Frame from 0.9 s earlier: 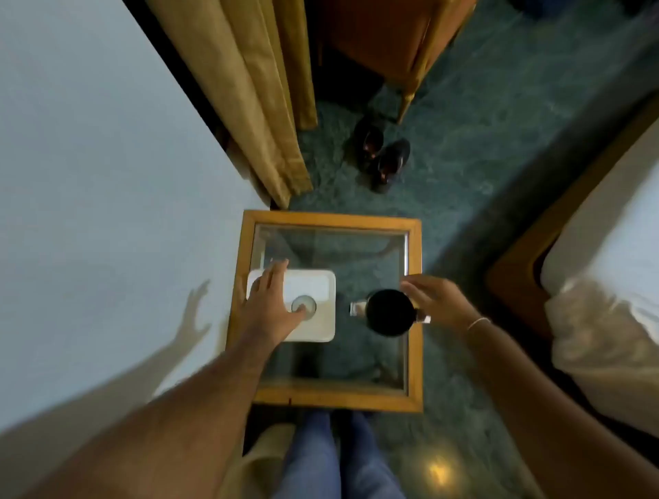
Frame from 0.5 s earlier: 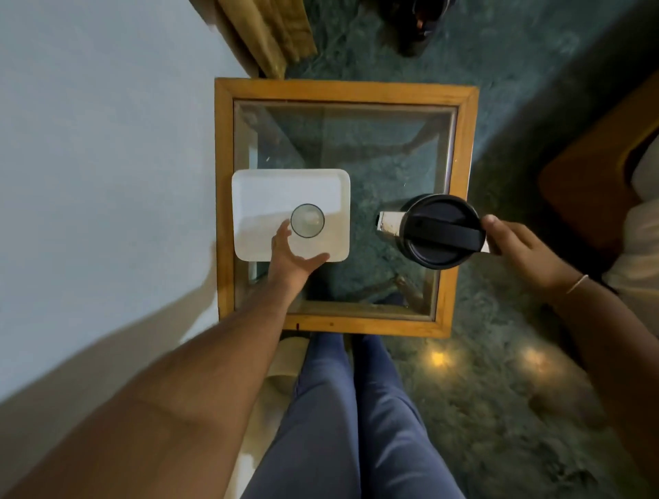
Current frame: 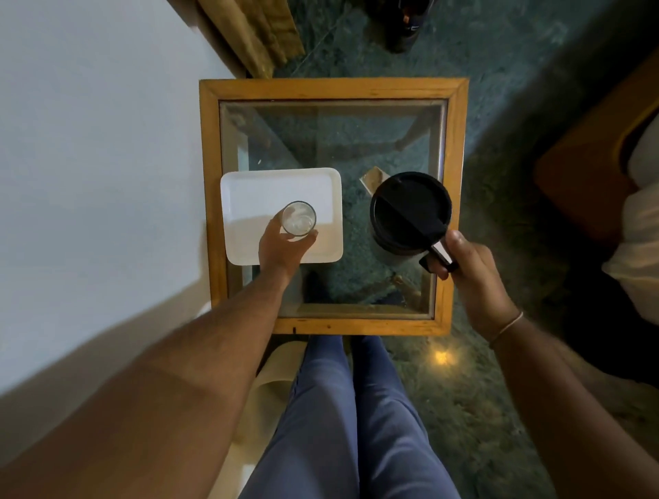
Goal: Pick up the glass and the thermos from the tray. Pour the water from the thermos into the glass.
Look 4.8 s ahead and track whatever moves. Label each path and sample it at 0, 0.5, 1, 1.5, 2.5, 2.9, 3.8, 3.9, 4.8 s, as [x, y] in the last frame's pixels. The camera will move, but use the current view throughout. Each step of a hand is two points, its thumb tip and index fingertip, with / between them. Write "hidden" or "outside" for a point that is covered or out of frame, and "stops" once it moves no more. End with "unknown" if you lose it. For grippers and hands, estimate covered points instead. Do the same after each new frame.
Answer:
clear drinking glass: [298, 219] [274, 184] hidden hidden hidden hidden hidden hidden hidden
steel thermos with black lid: [409, 216] [630, 133] hidden hidden hidden hidden hidden hidden hidden
left hand: [318, 226]/[294, 207] [319, 217]/[276, 162] unknown

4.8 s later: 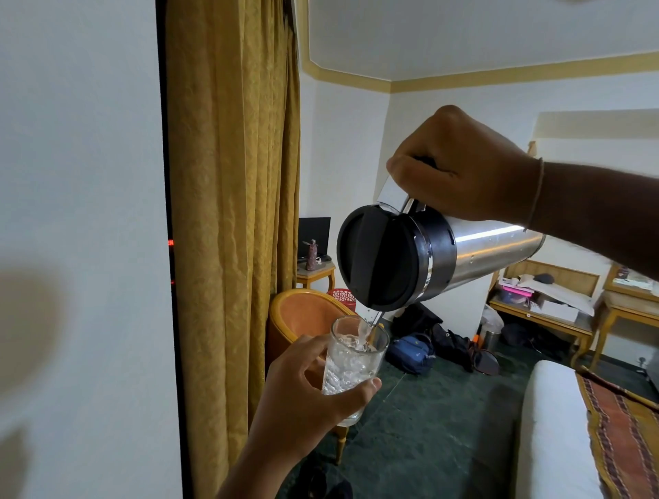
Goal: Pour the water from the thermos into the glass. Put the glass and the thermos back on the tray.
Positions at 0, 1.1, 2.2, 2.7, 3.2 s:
clear drinking glass: [352, 366] [333, 409] hidden hidden outside
steel thermos with black lid: [435, 252] [432, 408] hidden hidden hidden
left hand: [374, 387]/[348, 353] [354, 428]/[326, 405] unknown
right hand: [392, 156]/[439, 181] [506, 313]/[440, 322] unknown

